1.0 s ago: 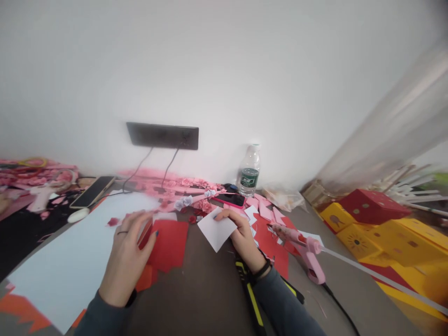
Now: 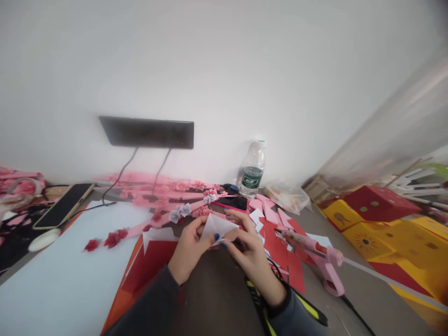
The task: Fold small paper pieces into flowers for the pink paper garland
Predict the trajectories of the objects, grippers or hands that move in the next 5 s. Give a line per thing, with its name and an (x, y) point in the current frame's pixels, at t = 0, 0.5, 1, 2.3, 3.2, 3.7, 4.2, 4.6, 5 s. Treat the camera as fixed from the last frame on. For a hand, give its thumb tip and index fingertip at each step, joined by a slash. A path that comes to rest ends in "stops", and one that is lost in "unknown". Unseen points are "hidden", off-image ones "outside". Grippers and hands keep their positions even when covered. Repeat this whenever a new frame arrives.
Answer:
small white paper square: (218, 231) (225, 247) (224, 254) (222, 248) (221, 246) (223, 245) (224, 248) stops
left hand: (223, 234)/(220, 222) (223, 240)/(235, 247) (221, 251)/(235, 262) (223, 240)/(225, 248) (220, 239)/(224, 241) (222, 239)/(229, 235) (222, 242)/(232, 239) stops
right hand: (222, 238)/(223, 244) (223, 238)/(228, 244) (220, 243)/(227, 248) (225, 238)/(226, 240) (217, 246)/(225, 252) (224, 237)/(234, 246) stops

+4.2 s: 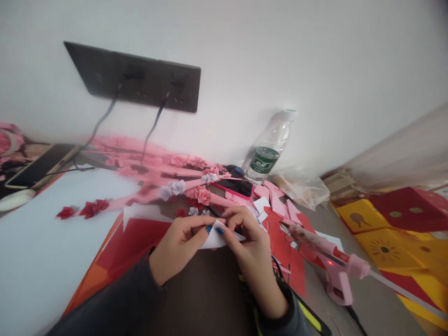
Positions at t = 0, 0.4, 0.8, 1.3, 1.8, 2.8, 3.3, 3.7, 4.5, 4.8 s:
small white paper square: (216, 236) (216, 237) (216, 238) (217, 238) (217, 236) (213, 242) (222, 235) (223, 232) (231, 227) (215, 242)
left hand: (215, 230)/(228, 226) (212, 230)/(226, 227) (212, 231)/(226, 228) (217, 235)/(226, 230) (219, 238)/(217, 222) (220, 256)/(219, 260) (221, 239)/(214, 237) (218, 240)/(198, 245) (211, 231)/(195, 243) (221, 249)/(214, 248)
right hand: (220, 222)/(229, 234) (220, 222)/(229, 234) (220, 222)/(229, 235) (219, 224)/(229, 232) (222, 224)/(223, 237) (217, 228)/(221, 243) (229, 220)/(231, 233) (232, 218)/(231, 230) (242, 214)/(239, 224) (216, 230)/(218, 242)

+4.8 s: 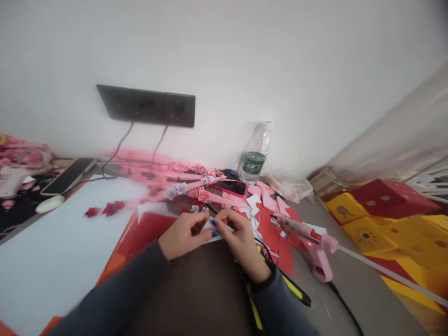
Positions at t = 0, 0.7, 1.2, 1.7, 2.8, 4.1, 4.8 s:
small white paper square: (213, 229) (209, 221) (207, 218) (208, 225) (211, 228) (217, 217) (206, 217)
left hand: (218, 233)/(213, 235) (211, 219)/(212, 227) (207, 214)/(214, 214) (212, 220)/(216, 227) (204, 214)/(194, 236) (209, 215)/(208, 221) (208, 214)/(199, 221)
right hand: (213, 219)/(216, 229) (223, 212)/(222, 233) (224, 213)/(223, 228) (228, 209)/(230, 228) (232, 208)/(229, 234) (228, 206)/(233, 209) (205, 226)/(205, 202)

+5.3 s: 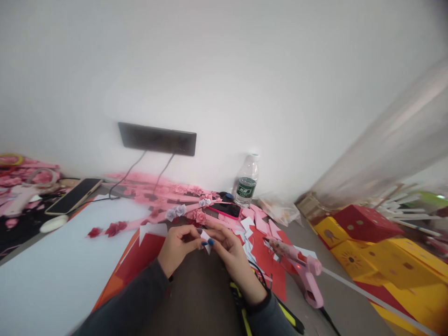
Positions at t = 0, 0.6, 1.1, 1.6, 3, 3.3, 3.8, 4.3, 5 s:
small white paper square: (206, 240) (212, 230) (206, 242) (205, 238) (221, 232) (215, 241) (213, 236) stops
left hand: (206, 240)/(198, 247) (207, 233)/(204, 232) (205, 231)/(201, 235) (201, 231)/(195, 240) (190, 223)/(190, 223) (210, 251)/(216, 235) (209, 243)/(208, 236) (207, 239)/(208, 235) (208, 237)/(209, 231)
right hand: (210, 240)/(206, 224) (215, 233)/(214, 236) (209, 236)/(208, 240) (213, 237)/(217, 243) (232, 224)/(230, 229) (225, 227)/(222, 231) (219, 238)/(211, 224) (219, 242)/(212, 221) (214, 244)/(213, 219)

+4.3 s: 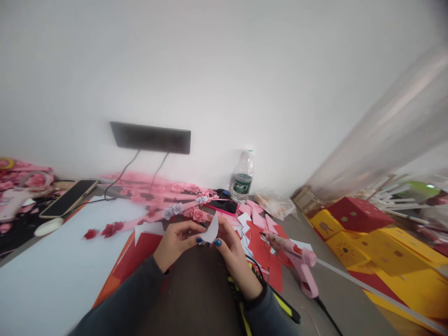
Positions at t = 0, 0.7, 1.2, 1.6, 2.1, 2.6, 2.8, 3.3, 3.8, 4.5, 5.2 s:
small white paper square: (211, 231) (211, 230) (209, 232) (206, 230) (207, 233) (206, 232) (204, 230) (215, 226) (209, 241) (208, 232) (207, 235)
left hand: (204, 236)/(205, 232) (204, 234)/(206, 228) (199, 230)/(200, 233) (202, 231)/(196, 230) (200, 231)/(201, 225) (194, 228)/(196, 230) (193, 225)/(193, 227) (182, 219)/(183, 221) (204, 247)/(210, 230) (201, 228)/(202, 236) (196, 231)/(204, 229)
right hand: (215, 238)/(208, 218) (210, 240)/(209, 216) (212, 234)/(208, 214) (214, 229)/(209, 222) (219, 231)/(210, 229) (219, 231)/(217, 231) (220, 227)/(219, 222) (228, 221)/(226, 224) (220, 227)/(217, 227) (212, 228)/(214, 235) (224, 233)/(217, 241)

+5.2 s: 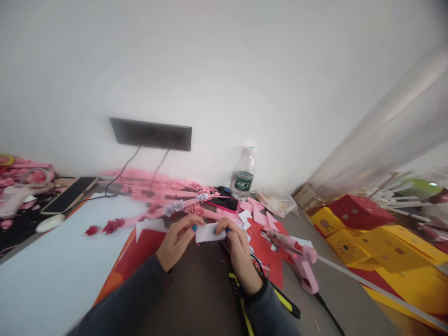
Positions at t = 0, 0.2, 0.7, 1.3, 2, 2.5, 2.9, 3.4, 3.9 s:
small white paper square: (209, 232) (209, 237) (208, 242) (208, 242) (210, 240) (214, 239) (215, 241) stops
left hand: (197, 228)/(205, 227) (208, 234)/(208, 231) (211, 235)/(212, 241) (212, 236)/(210, 243) (216, 249)/(215, 247) (220, 253)/(219, 257) (215, 242)/(213, 255) (210, 231)/(204, 244) (218, 245)/(206, 259)
right hand: (225, 230)/(218, 238) (216, 228)/(212, 228) (210, 229)/(214, 238) (211, 227)/(214, 238) (214, 225)/(216, 237) (217, 224)/(216, 234) (215, 225)/(215, 233) (212, 228)/(212, 237) (217, 225)/(216, 235)

